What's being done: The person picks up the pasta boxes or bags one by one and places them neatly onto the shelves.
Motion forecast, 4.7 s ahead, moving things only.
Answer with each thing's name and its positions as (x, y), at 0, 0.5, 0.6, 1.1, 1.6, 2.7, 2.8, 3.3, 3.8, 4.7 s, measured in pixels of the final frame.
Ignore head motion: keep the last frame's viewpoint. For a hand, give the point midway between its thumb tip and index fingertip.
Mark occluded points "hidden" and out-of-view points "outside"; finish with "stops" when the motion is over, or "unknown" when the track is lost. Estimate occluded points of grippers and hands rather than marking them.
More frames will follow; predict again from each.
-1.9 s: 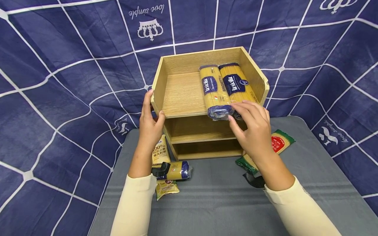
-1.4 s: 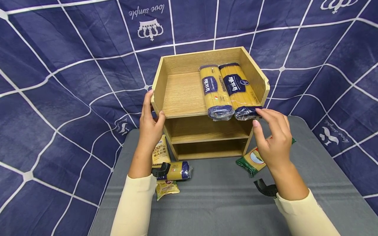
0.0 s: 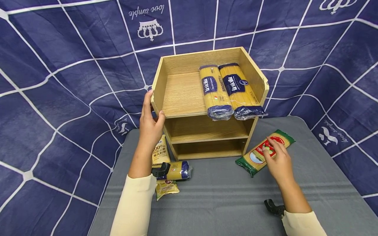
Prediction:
green and red Olivoila spaghetti bag: (264, 151) (264, 151) (264, 151) (264, 151) (264, 151) (264, 153) (264, 153) (266, 157) (268, 157) (273, 152)
right hand: (267, 145) (271, 159) (270, 160) (269, 161) (260, 162) (264, 161) (264, 160) (266, 161) (267, 165) (269, 165)

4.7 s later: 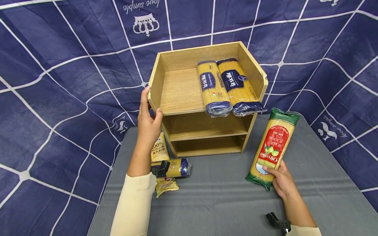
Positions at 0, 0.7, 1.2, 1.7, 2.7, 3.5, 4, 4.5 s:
green and red Olivoila spaghetti bag: (272, 149) (271, 150) (259, 150) (250, 149) (240, 145) (238, 141) (238, 135) hidden
right hand: (268, 162) (264, 164) (256, 164) (249, 160) (241, 158) (241, 151) (246, 144) unknown

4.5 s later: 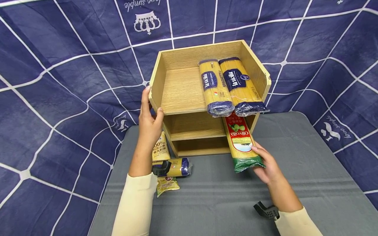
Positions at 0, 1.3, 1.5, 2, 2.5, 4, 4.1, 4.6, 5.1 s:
green and red Olivoila spaghetti bag: hidden (239, 132) (238, 131) (237, 127) (236, 123) stops
left hand: (151, 97) (151, 97) (151, 97) (151, 97) (151, 97) (150, 100) (149, 103) (144, 122) (151, 145)

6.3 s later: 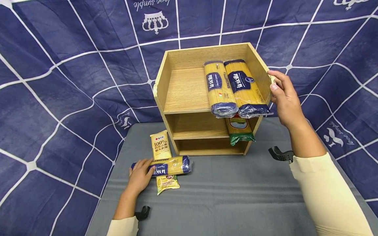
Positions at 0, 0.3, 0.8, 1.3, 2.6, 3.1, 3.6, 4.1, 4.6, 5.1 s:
blue and yellow La Sicilia spaghetti bag: (162, 167) (161, 170) (160, 173) (161, 175) (160, 179) (163, 176) (167, 170) (170, 161) (170, 152) (174, 148)
left hand: (149, 165) (146, 172) (147, 175) (148, 183) (150, 189) (154, 187) (156, 183) (160, 177) (162, 168) (168, 163)

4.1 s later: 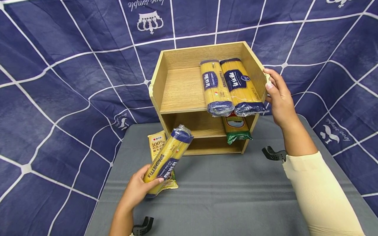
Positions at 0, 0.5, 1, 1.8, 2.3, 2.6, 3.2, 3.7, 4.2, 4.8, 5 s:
blue and yellow La Sicilia spaghetti bag: (167, 161) (167, 152) (171, 147) (177, 133) (182, 124) (182, 119) (186, 112) (188, 107) stops
left hand: (157, 177) (160, 169) (165, 163) (176, 148) (177, 137) (175, 132) (177, 121) (181, 114) (173, 123) (182, 133) (183, 129)

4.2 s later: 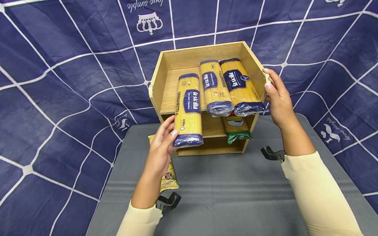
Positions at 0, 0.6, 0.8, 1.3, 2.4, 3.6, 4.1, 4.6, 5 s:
blue and yellow La Sicilia spaghetti bag: (188, 107) (189, 107) (190, 105) (191, 96) (193, 87) stops
left hand: (173, 124) (182, 133) (183, 129) (186, 117) (190, 103) (161, 123) (152, 134) (151, 147) (150, 156)

